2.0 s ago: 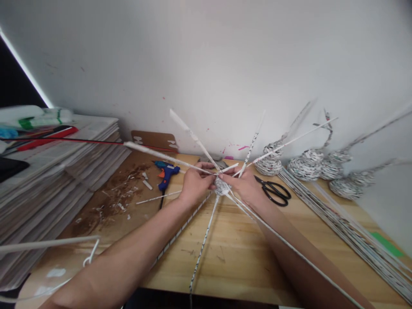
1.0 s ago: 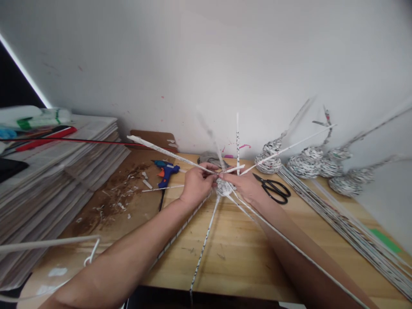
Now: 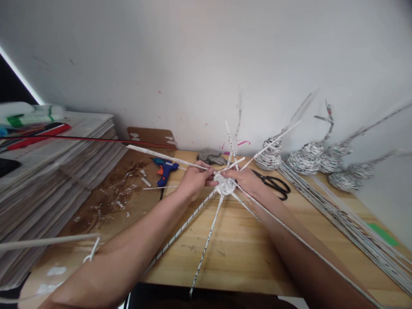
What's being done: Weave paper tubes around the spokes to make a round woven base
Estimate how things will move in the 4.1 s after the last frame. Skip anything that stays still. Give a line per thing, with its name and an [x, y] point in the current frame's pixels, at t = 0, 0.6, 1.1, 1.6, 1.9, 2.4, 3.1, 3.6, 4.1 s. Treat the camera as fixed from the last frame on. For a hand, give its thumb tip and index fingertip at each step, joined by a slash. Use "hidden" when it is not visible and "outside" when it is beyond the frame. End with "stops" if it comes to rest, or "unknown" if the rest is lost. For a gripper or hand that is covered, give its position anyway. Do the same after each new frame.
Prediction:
woven paper base with spokes: [225, 185] [226, 185] [227, 185] [227, 185] [225, 184] [224, 184] [220, 182] [221, 181] [218, 176]
left hand: [216, 168]/[210, 169] [220, 173]/[214, 170] [226, 174]/[218, 169] [224, 176]/[221, 174] [224, 173]/[220, 174] [226, 175]/[223, 174] [220, 169]/[217, 174] [225, 170]/[218, 173] [219, 165]/[216, 166]
right hand: [220, 174]/[221, 173] [222, 173]/[223, 175] [222, 171]/[223, 172] [223, 169]/[227, 173] [224, 170]/[224, 172] [223, 170]/[224, 171] [229, 185]/[225, 173] [246, 148]/[244, 155] [225, 163]/[224, 159]

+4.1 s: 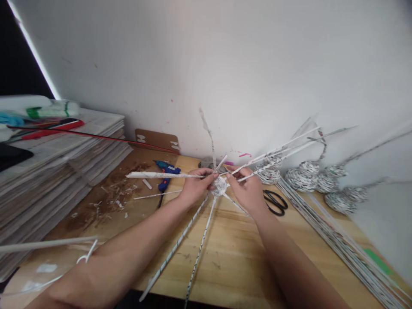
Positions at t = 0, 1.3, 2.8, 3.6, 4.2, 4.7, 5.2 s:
woven paper base with spokes: [219, 185] [219, 188] [214, 183] [218, 187] [220, 187] [217, 188] [231, 179]
left hand: [221, 174]/[218, 175] [222, 177]/[221, 178] [217, 171]/[210, 173] [220, 176]/[219, 174] [221, 177]/[221, 175] [219, 177]/[217, 177] [200, 156]/[198, 170]
right hand: [227, 174]/[226, 169] [224, 179]/[222, 180] [227, 173]/[232, 176] [221, 178]/[218, 178] [224, 175]/[222, 181] [220, 179]/[216, 178] [238, 170]/[236, 173]

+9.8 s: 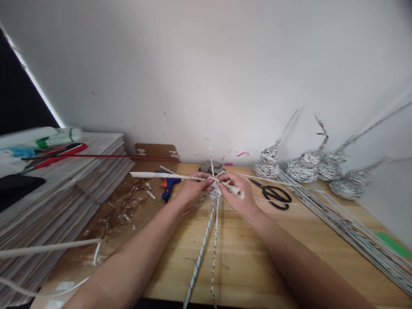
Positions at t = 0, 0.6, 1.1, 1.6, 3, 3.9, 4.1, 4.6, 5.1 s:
left hand: [218, 180]/[214, 179] [220, 185]/[217, 183] [221, 186]/[217, 183] [221, 187]/[218, 183] [219, 182]/[215, 181] [216, 181]/[212, 179] [215, 179]/[211, 177] [215, 178]/[209, 175] [214, 176]/[207, 173]
right hand: [219, 183]/[219, 182] [217, 185]/[211, 180] [216, 185]/[213, 182] [216, 185]/[214, 182] [216, 183]/[216, 180] [216, 189]/[214, 178] [217, 199]/[220, 177] [246, 218]/[247, 217] [380, 263]/[383, 265]

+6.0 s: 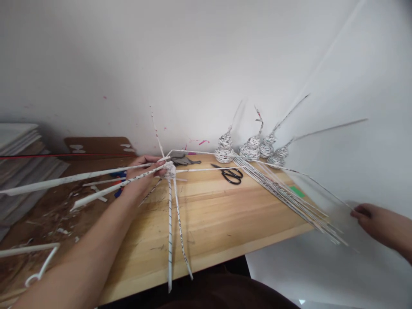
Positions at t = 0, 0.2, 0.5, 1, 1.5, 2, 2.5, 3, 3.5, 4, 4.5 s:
woven paper base with spokes: [169, 170] [169, 170] [172, 172] [175, 175] [176, 175] [176, 176] [177, 176] [177, 175] [177, 177] [179, 177] [177, 181]
long rolled paper tube: hidden hidden [356, 144] [243, 136] [234, 145] [234, 147] [235, 149] [235, 158] [243, 154] [256, 155] [266, 151]
left hand: [166, 161]/[160, 161] [166, 163]/[159, 162] [170, 166]/[163, 165] [173, 165]/[168, 166] [173, 166]/[169, 166] [173, 166]/[169, 166] [173, 165]/[168, 166] [174, 165]/[169, 165] [175, 166]/[174, 165] [177, 170]/[180, 168] [175, 173]/[176, 172]

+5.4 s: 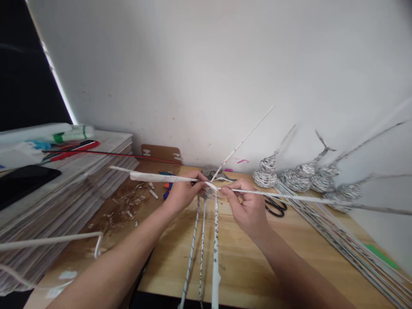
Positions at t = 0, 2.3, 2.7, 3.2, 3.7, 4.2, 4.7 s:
woven paper base with spokes: [209, 190] [178, 187] [182, 175] [187, 180] [188, 179] [196, 191] [197, 192]
long rolled paper tube: [309, 199] [225, 267] [252, 261] [245, 258] [250, 231] [248, 235] [240, 232]
blue hot glue gun: [169, 183] hidden [214, 187] [229, 182] [235, 192] [227, 175] [227, 174]
left hand: [209, 183]/[208, 185] [178, 172]/[174, 173] [179, 162]/[173, 162] [185, 168]/[180, 168] [185, 168]/[180, 169] [197, 177]/[191, 178] [197, 177]/[193, 178]
right hand: [226, 189]/[226, 190] [164, 176]/[165, 180] [211, 203]/[210, 200] [226, 201]/[226, 187] [233, 205]/[234, 202] [226, 190]/[230, 190] [225, 188]/[227, 187]

